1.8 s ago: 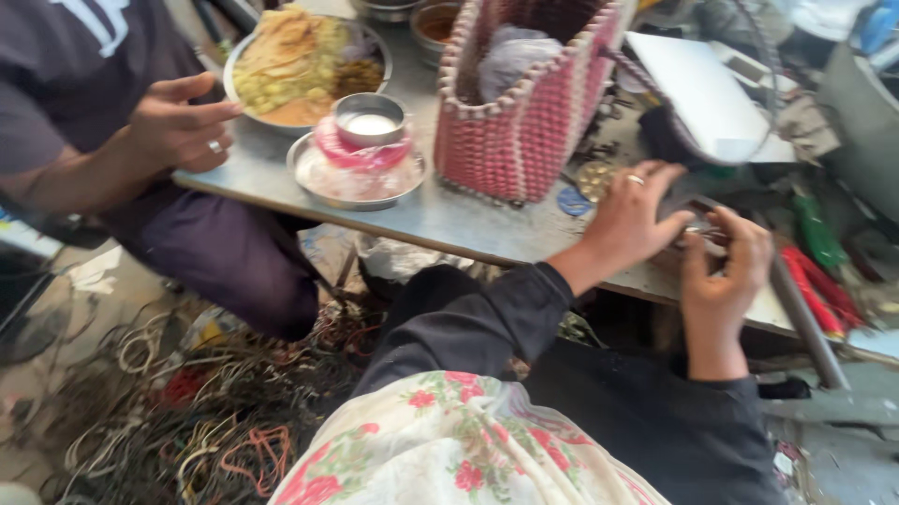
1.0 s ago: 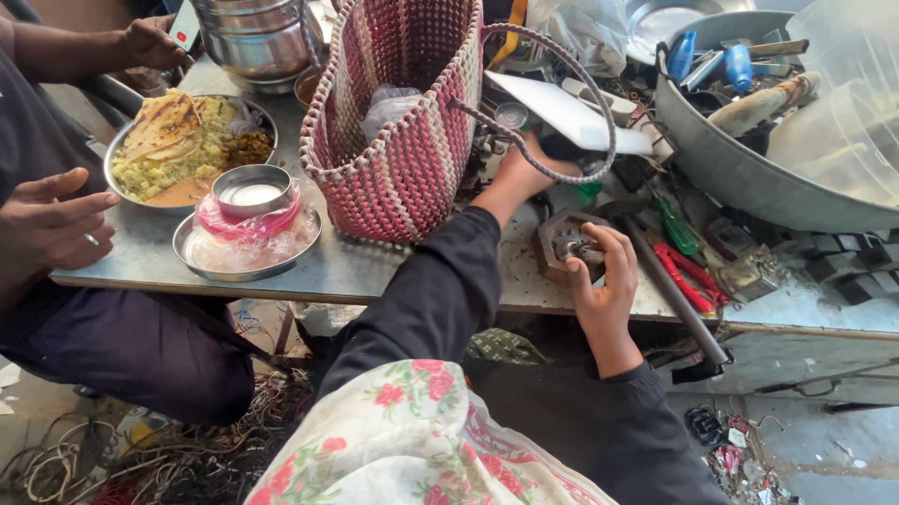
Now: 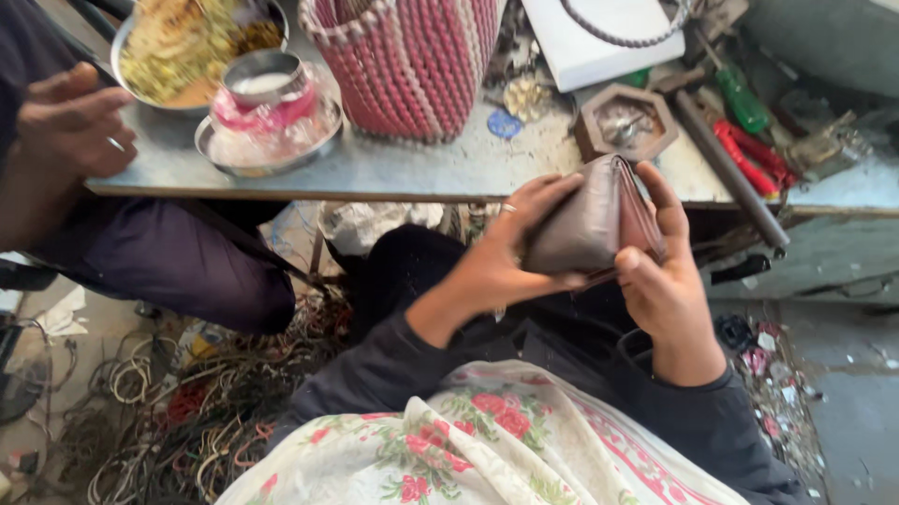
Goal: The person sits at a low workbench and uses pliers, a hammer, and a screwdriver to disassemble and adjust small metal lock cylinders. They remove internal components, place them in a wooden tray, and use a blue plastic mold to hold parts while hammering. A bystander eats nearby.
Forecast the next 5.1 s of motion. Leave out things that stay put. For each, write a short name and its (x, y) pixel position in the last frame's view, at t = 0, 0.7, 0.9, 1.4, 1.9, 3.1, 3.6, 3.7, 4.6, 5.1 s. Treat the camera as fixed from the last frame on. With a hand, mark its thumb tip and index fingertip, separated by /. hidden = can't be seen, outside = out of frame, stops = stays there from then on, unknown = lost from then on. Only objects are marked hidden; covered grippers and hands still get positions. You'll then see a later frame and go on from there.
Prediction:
brown leather wallet: (593, 219) (517, 266) (539, 281) (559, 294) (565, 297) (589, 278) (594, 287) (593, 285) (616, 282) (567, 238)
left hand: (574, 288)/(561, 188) (550, 253)/(535, 220) (573, 269)/(522, 200) (549, 297)/(542, 196) (537, 297)/(546, 213) (480, 213)/(552, 204) (512, 211)/(592, 226) (512, 209)/(592, 225) (582, 279)/(582, 242) (530, 232)/(552, 212)
right hand: (631, 255)/(643, 175) (557, 315)/(575, 274) (595, 293)/(617, 265) (609, 308)/(600, 282) (616, 290)/(610, 262) (657, 267)/(626, 239) (609, 296)/(624, 229) (606, 291)/(632, 219) (666, 259)/(674, 235) (677, 272)/(663, 204)

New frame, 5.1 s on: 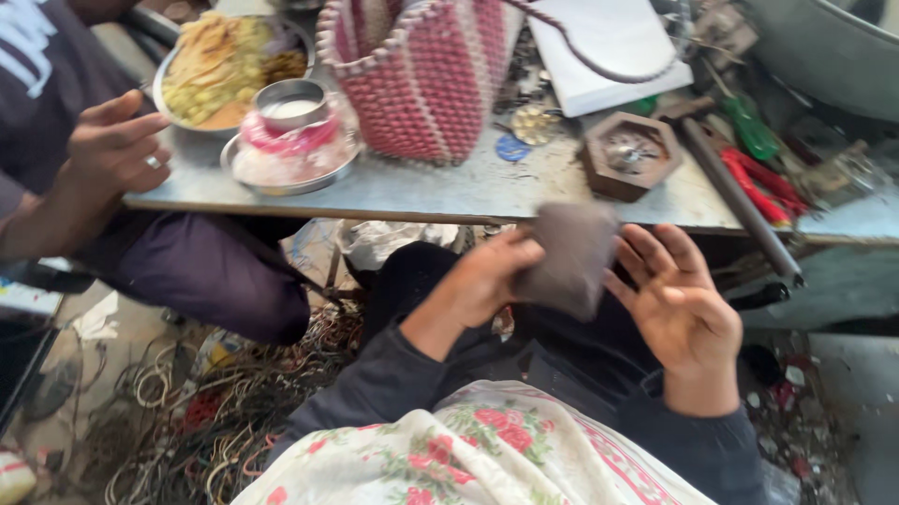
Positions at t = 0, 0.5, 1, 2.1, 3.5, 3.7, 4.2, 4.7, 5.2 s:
brown leather wallet: (569, 258) (563, 84) (561, 39) (550, 34) stops
hammer with dark handle: (733, 189) (733, 189) (733, 189) (733, 189) (754, 173) (794, 156) (720, 165) (712, 159) (770, 131)
left hand: (533, 252)/(555, 233) (557, 95)/(532, 59) (581, 126)/(590, 58) (618, 111)/(609, 101) (631, 170)/(627, 144) stops
right hand: (674, 294)/(661, 228) (642, 283)/(637, 249) (630, 276)/(625, 248) (639, 269)/(635, 247) (733, 281)/(771, 224) (742, 269)/(790, 219) (733, 273)/(747, 210) (726, 265)/(740, 208) (754, 270)/(779, 209)

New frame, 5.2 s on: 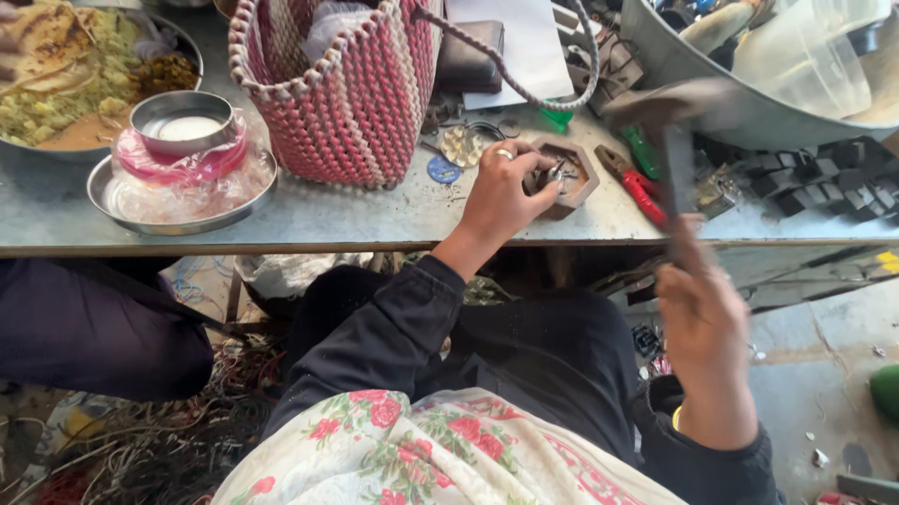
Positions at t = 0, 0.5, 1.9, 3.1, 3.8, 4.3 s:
hammer with dark handle: (676, 161) (730, 169) (657, 175) (645, 186) (746, 179) (648, 193)
right hand: (670, 280)/(688, 228) (693, 287)/(719, 238) (663, 276)/(685, 229) (645, 281)/(666, 234) (690, 302)/(718, 257) (645, 290)/(645, 255)

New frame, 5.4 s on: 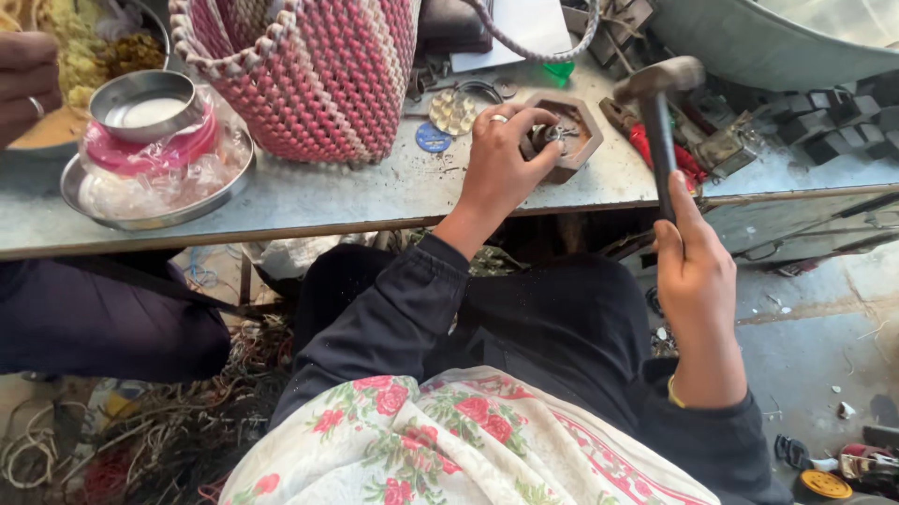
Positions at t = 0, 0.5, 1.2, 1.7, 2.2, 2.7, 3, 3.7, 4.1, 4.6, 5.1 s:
hammer with dark handle: (662, 133) (620, 132) (640, 175) stops
small round metal part with shaft: (548, 137) (511, 108) (549, 270) (545, 336) (522, 348) (476, 316) (468, 304) (476, 323) (463, 323) (458, 328) (454, 333)
left hand: (555, 147)/(550, 125) (505, 116)/(503, 83) (524, 267)/(544, 238) (529, 361)/(533, 325) (511, 370)/(513, 338) (456, 319)/(448, 318) (450, 309)/(443, 311) (486, 353)/(482, 309) (486, 340)/(475, 312) (456, 310)/(455, 330) (448, 308)/(452, 332)
right hand: (663, 232)/(677, 183) (629, 198)/(639, 155) (549, 296)/(575, 258) (545, 352)/(580, 323) (526, 356)/(537, 337) (524, 312)/(498, 294) (493, 314)/(493, 300) (492, 332)/(508, 300) (481, 339)/(490, 313) (440, 355)/(441, 351) (448, 350)/(444, 347)

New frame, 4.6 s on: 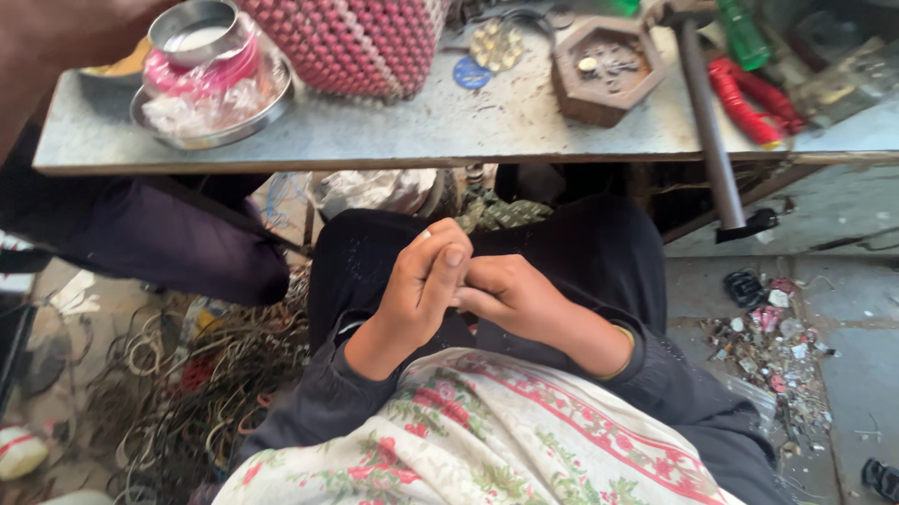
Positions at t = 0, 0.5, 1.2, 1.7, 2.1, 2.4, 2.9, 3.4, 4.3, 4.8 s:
small round metal part with shaft: (469, 271) (467, 276) hidden hidden (478, 234) (483, 231) (493, 227) (502, 222) stops
left hand: (460, 248)/(461, 270) (458, 248)/(464, 276) (457, 237)/(456, 235) (464, 237)/(442, 243) (481, 234)/(487, 212) (483, 236)/(487, 218) (461, 240)/(438, 230) (492, 217)/(517, 209) (518, 217)/(515, 193) (489, 193)/(510, 208)
right hand: (452, 298)/(455, 295) (460, 294)/(458, 291) (452, 281)/(470, 267) (464, 284)/(482, 279) (466, 277)/(476, 262) (464, 283)/(474, 264) (452, 277)/(475, 275) (496, 251)/(515, 257) (631, 197)/(640, 199) (674, 180)/(684, 178)

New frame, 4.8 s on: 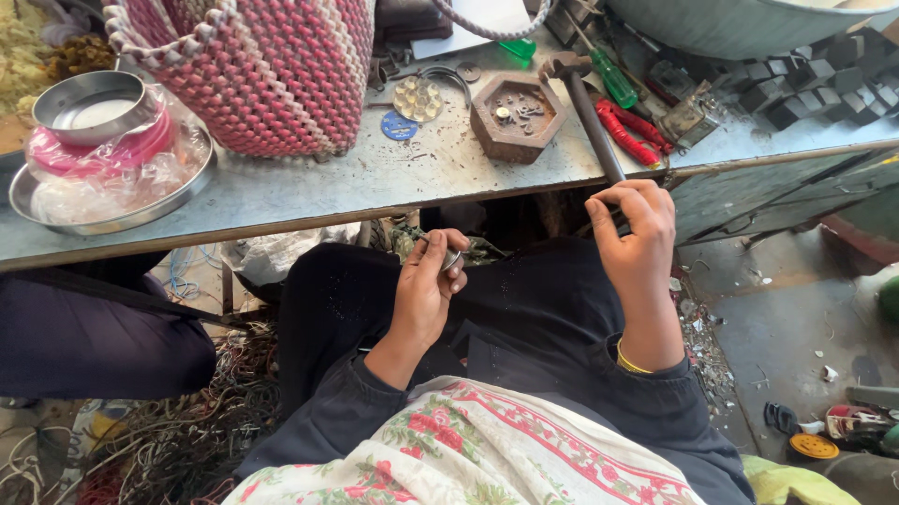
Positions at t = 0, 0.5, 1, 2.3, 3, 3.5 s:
small round metal part with shaft: (448, 258) (454, 258) (421, 238) (438, 258) (446, 276) (446, 289)
long screwdriver with green handle and yellow shaft: (517, 49) (517, 49) (506, 43) (693, 65) (667, 117) (694, 157)
left hand: (434, 235)/(455, 246) (441, 235)/(466, 245) (409, 215)/(428, 212) (434, 228)/(449, 216) (449, 248)/(463, 228) (442, 260)/(468, 247)
right hand: (592, 202)/(599, 199) (553, 89)/(559, 87) (493, 56)/(499, 44) (777, 132)/(797, 121) (786, 291)/(804, 276) (770, 233)/(784, 221)

